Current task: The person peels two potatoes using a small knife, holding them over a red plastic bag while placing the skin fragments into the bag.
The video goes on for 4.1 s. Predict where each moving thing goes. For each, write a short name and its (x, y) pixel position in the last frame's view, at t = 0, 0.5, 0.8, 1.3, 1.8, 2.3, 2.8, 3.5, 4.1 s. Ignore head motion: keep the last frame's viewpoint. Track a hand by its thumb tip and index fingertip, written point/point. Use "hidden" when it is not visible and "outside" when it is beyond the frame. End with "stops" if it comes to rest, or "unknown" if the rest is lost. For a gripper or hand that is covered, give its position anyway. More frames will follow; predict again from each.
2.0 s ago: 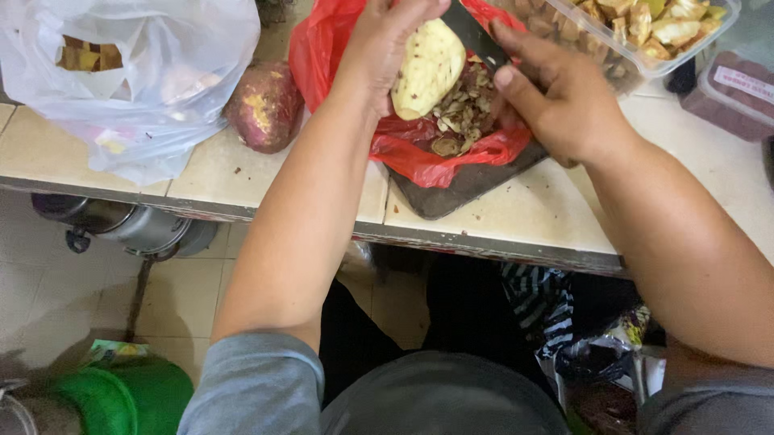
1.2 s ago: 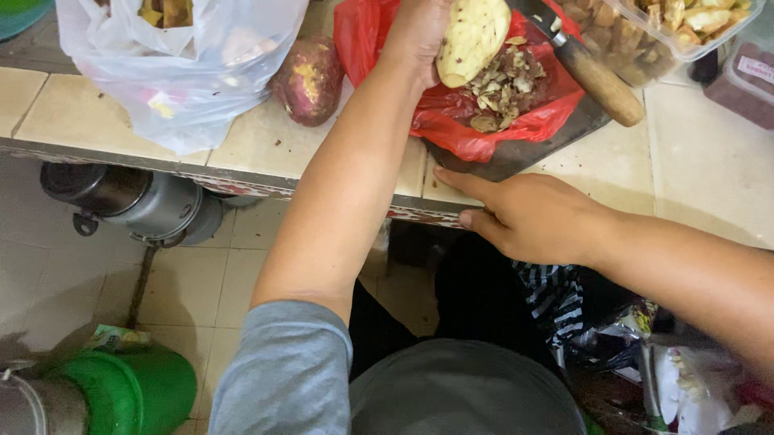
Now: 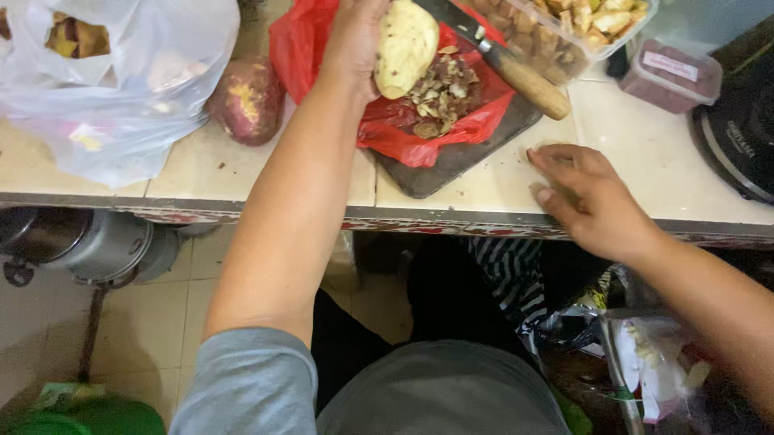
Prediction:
wooden-handled knife: (489, 48) (483, 47) (485, 48) (483, 46) (486, 47) (486, 48) (485, 50) (490, 49) (480, 32)
left hand: outside outside outside outside outside outside/(411, 2) outside/(413, 4) outside/(414, 3) outside
right hand: (539, 198)/(530, 159) (517, 200)/(509, 160) (507, 200)/(498, 162) (518, 195)/(506, 161) (514, 191)/(502, 159) (499, 206)/(481, 177) (484, 222)/(462, 192) (481, 229)/(460, 194) (486, 221)/(463, 198)

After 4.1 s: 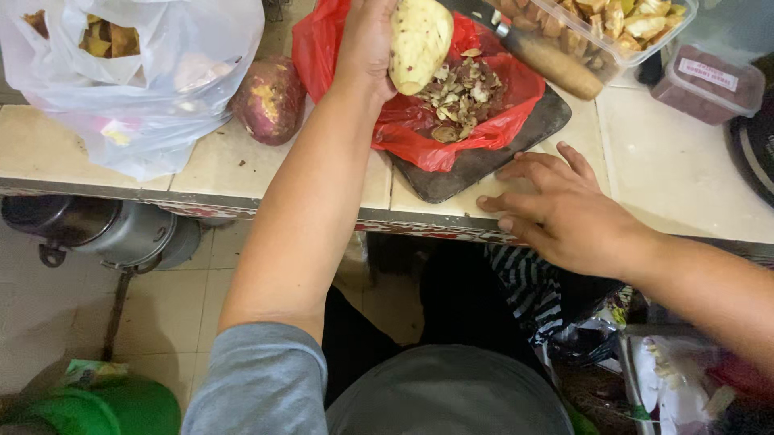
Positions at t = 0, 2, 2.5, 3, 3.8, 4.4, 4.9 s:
mostly peeled sweet potato: (420, 42) hidden (388, 33) (388, 27) (428, 29) (433, 35) (439, 42)
wooden-handled knife: (508, 34) hidden hidden hidden outside (508, 23) (498, 42)
right hand: (506, 227)/(482, 203) (493, 215)/(494, 208) (510, 98)/(508, 97) (479, 64)/(492, 69) (504, 20)/outside (520, 31)/outside (502, 56)/outside

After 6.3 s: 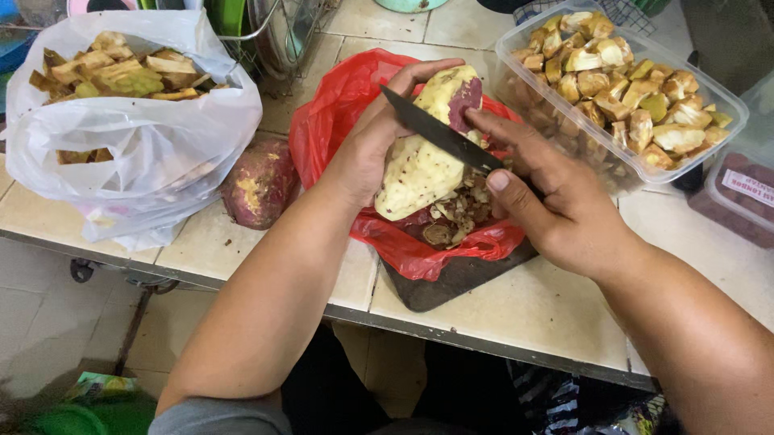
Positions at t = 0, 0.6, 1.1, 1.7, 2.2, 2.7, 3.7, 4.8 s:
mostly peeled sweet potato: (428, 147) (425, 150) (425, 153) (424, 155) (419, 159) (424, 166) (430, 173) (433, 173)
left hand: (417, 112)/(456, 66) (416, 109)/(455, 67) (420, 109)/(457, 71) (419, 113)/(457, 75) (407, 98)/(457, 81) (424, 105)/(464, 96) (427, 112)/(468, 102) (432, 124)/(467, 105)
right hand: (493, 181)/(476, 119) (493, 181)/(477, 118) (491, 184)/(475, 132) (485, 175)/(473, 128) (489, 184)/(471, 121) (493, 189)/(479, 136) (489, 181)/(478, 136) (493, 179)/(485, 128)

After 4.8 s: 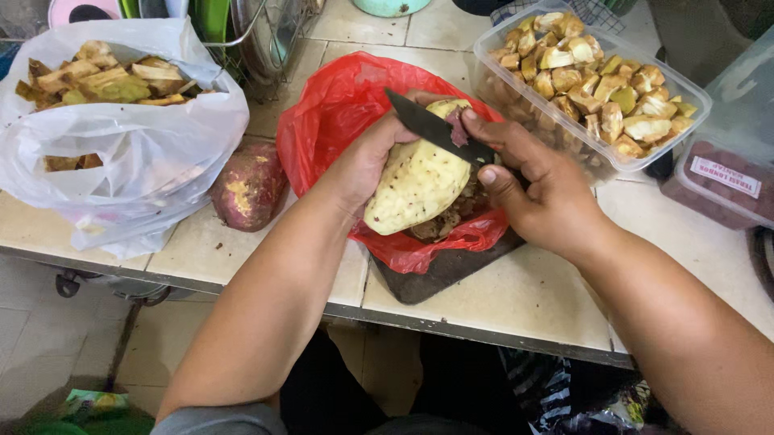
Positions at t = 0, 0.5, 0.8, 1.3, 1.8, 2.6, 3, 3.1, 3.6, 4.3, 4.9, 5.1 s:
mostly peeled sweet potato: (421, 170) (421, 171) (421, 168) (424, 168) (422, 170) (420, 162) (421, 155) (419, 156) (418, 163) (417, 164) (419, 165) (422, 169)
wooden-handled knife: (481, 155) (482, 148) (489, 148) (485, 147) (488, 146) (507, 130) (476, 163) (471, 171) (475, 178) (474, 177) (470, 170) (469, 168)
left hand: (417, 122)/(451, 103) (414, 120)/(454, 109) (411, 117)/(450, 111) (414, 125)/(450, 98) (415, 126)/(454, 98) (417, 133)/(446, 91) (411, 114)/(434, 78) (415, 113)/(440, 82) (417, 120)/(446, 93) (418, 120)/(445, 94) (416, 113)/(444, 97) (417, 114)/(447, 103)
right hand: (479, 174)/(469, 124) (480, 169)/(464, 121) (485, 166)/(469, 119) (486, 162)/(482, 98) (489, 165)/(478, 107) (513, 140)/(495, 101) (483, 176)/(473, 113) (478, 184)/(466, 121) (478, 192)/(456, 141) (478, 194)/(457, 149) (473, 187)/(452, 147) (471, 184)/(455, 151)

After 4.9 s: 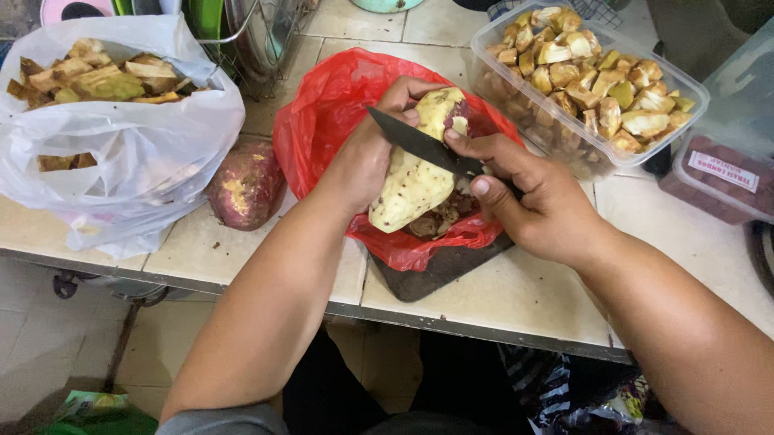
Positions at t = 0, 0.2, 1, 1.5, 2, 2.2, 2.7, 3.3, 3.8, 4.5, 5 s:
mostly peeled sweet potato: (418, 163) (422, 167) (417, 158) (411, 156) (413, 155) (413, 152) (415, 161) (416, 168) (414, 170) (417, 173) (424, 178)
wooden-handled knife: (470, 168) (469, 166) (494, 149) (479, 165) (474, 155) (475, 149) (482, 150) (481, 148) (485, 155) (478, 147) (488, 135)
left hand: (415, 111)/(444, 95) (417, 112)/(447, 101) (399, 105)/(431, 83) (394, 100)/(431, 82) (391, 88)/(429, 85) (394, 94)/(430, 83) (408, 106)/(447, 82) (411, 112)/(454, 92) (408, 111)/(454, 94) (414, 117)/(457, 97) (423, 125)/(461, 106)
right hand: (473, 185)/(452, 145) (471, 182)/(455, 149) (503, 159)/(479, 118) (486, 182)/(464, 132) (477, 172)/(460, 132) (485, 160)/(464, 122) (488, 166)/(476, 104) (482, 164)/(471, 105) (490, 169)/(472, 108) (481, 164)/(468, 118) (494, 146)/(480, 116)

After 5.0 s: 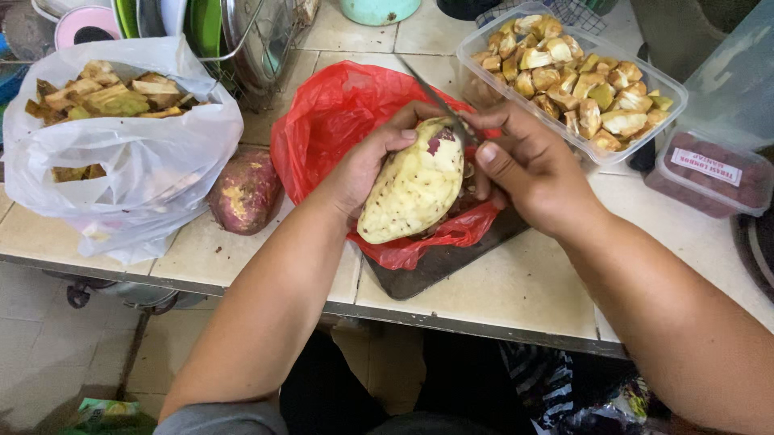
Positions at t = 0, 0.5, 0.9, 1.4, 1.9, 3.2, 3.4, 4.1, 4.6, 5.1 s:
wooden-handled knife: (473, 140) (466, 159) (463, 162) (479, 141) (467, 160) (458, 166) (460, 166) (458, 158) (460, 150) (458, 151)
left hand: (411, 132)/(447, 114) (401, 114)/(442, 108) (405, 122)/(442, 120) (416, 141)/(451, 128) (403, 118)/(442, 110) (407, 114)/(435, 102) (409, 114)/(436, 104) (406, 111)/(435, 106) (406, 117)/(437, 102) (411, 114)/(442, 104)
right hand: (479, 150)/(465, 122) (469, 176)/(455, 114) (464, 180)/(446, 128) (481, 151)/(463, 130) (474, 175)/(453, 123) (464, 180)/(443, 125) (464, 182)/(442, 127) (461, 174)/(442, 134) (462, 166)/(448, 120) (461, 166)/(444, 128)

